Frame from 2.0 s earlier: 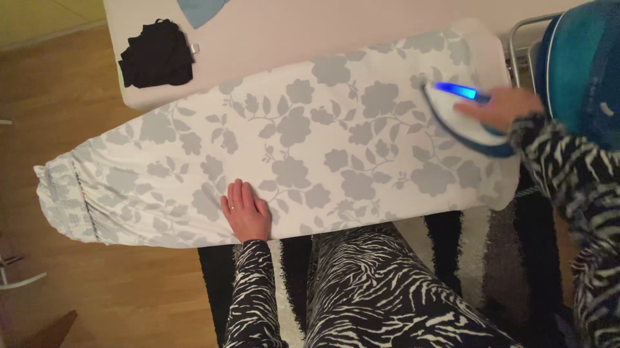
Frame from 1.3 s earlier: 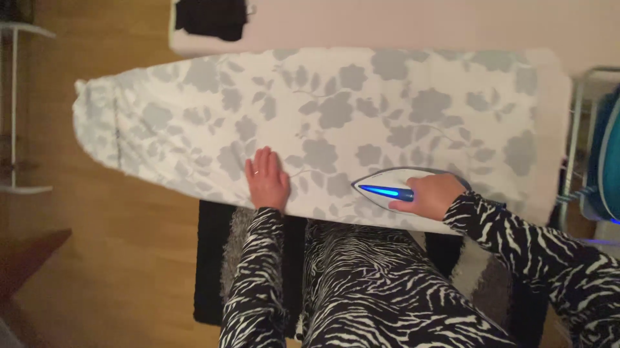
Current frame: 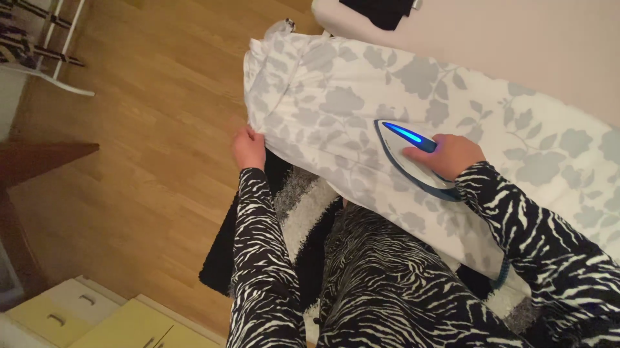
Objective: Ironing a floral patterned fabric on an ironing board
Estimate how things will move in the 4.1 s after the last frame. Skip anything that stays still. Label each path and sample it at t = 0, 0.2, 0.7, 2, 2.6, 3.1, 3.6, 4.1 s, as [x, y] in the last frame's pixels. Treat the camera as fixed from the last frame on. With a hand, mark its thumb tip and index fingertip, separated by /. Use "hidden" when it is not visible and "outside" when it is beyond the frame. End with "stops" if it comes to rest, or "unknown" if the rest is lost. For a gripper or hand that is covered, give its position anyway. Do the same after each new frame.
blue and white steam iron: [418, 159] [388, 147] [330, 113] [379, 119] [427, 113] [333, 77] [342, 87] [430, 115]
white fabric with grey floral pattern: [426, 130] [424, 125] [418, 101] [424, 107] [432, 123] [423, 114] [426, 118] [436, 149]
left hand: [258, 135]/[253, 139] [256, 128]/[254, 135] [309, 157]/[307, 163] [285, 100]/[281, 105] [293, 53]/[292, 58] [287, 64]/[287, 68] [291, 78]/[291, 82] [289, 84]/[289, 84]
right hand: [403, 152]/[433, 159] [372, 144]/[403, 147] [314, 112]/[347, 106] [362, 110]/[399, 125] [412, 104]/[446, 117] [315, 71]/[349, 72] [322, 78]/[358, 79] [412, 107]/[449, 117]

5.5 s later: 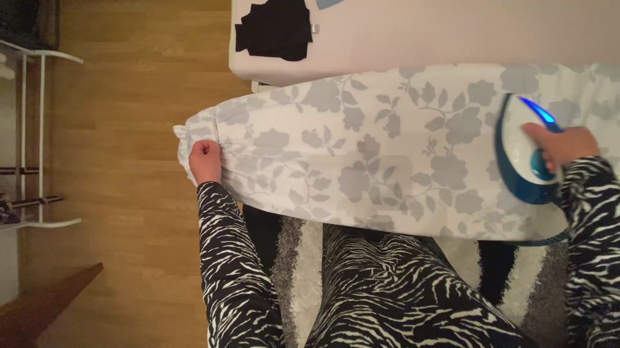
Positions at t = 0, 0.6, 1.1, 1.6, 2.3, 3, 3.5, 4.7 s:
blue and white steam iron: [528, 147] [406, 147] [402, 167] [408, 149] [354, 132] [252, 112] [326, 106] [372, 121]
white fabric with grey floral pattern: [397, 153] [395, 154] [401, 147] [406, 140] stops
left hand: [213, 146]/[216, 149] [220, 148]/[214, 151] [220, 159]/[216, 164] [216, 180]/[218, 187] [205, 111]/[200, 111] [211, 138]/[212, 134] [237, 157]/[242, 154] [329, 169]/[332, 167]
right hand: [522, 126]/[543, 156] [390, 139]/[413, 151] [382, 165]/[410, 165] [394, 144]/[420, 151] [333, 128]/[365, 126] [230, 112]/[262, 101] [303, 107]/[341, 103] [352, 124]/[385, 120]

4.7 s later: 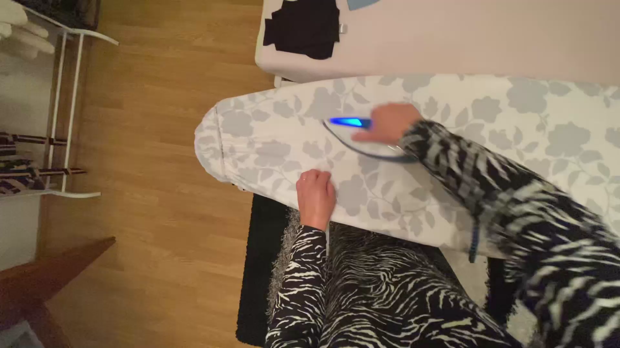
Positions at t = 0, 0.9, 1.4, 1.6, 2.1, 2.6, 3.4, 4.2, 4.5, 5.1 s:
blue and white steam iron: [369, 136] [451, 169] [549, 131] [546, 150] outside outside [570, 124] [570, 129] [582, 176] outside
left hand: [327, 181]/[330, 179] [361, 172]/[354, 156] [409, 185]/[401, 168] [418, 189]/[410, 172] [461, 195]/[454, 179] [466, 204]/[460, 188] [477, 199]/[472, 182] [479, 198]/[475, 182] stops
right hand: [349, 139]/[383, 136] [439, 173]/[468, 169] [535, 124]/[564, 137] [533, 143]/[560, 152] outside outside [559, 127]/[583, 121] [559, 131]/[583, 128] [576, 164]/[586, 172] outside

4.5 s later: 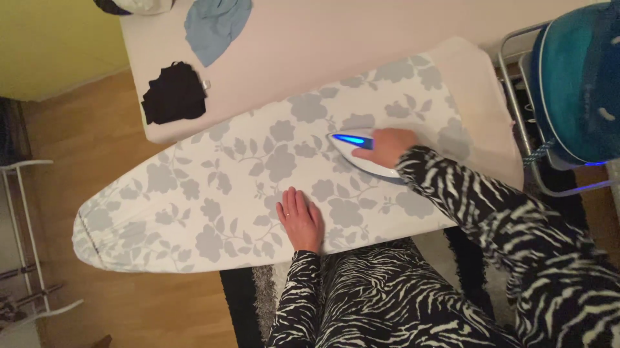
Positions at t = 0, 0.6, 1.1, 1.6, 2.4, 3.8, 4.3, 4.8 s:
blue and white steam iron: [373, 154] [483, 99] [494, 99] [494, 99] [494, 99] [338, 99] [344, 60] [387, 53]
white fabric with grey floral pattern: [281, 176] [281, 176] [282, 179] [283, 179] [270, 147] [246, 129] stops
left hand: [311, 203]/[299, 190] [307, 207]/[299, 194] [293, 226]/[291, 222] [292, 232]/[291, 229] [309, 224]/[306, 223] [282, 150]/[271, 138] stops
right hand: [349, 151]/[379, 148] [475, 73]/[505, 96] [481, 183]/[495, 178] [483, 195]/[495, 188] [474, 168]/[488, 173] [331, 103]/[354, 104] [331, 57]/[365, 71] [384, 41]/[406, 64]

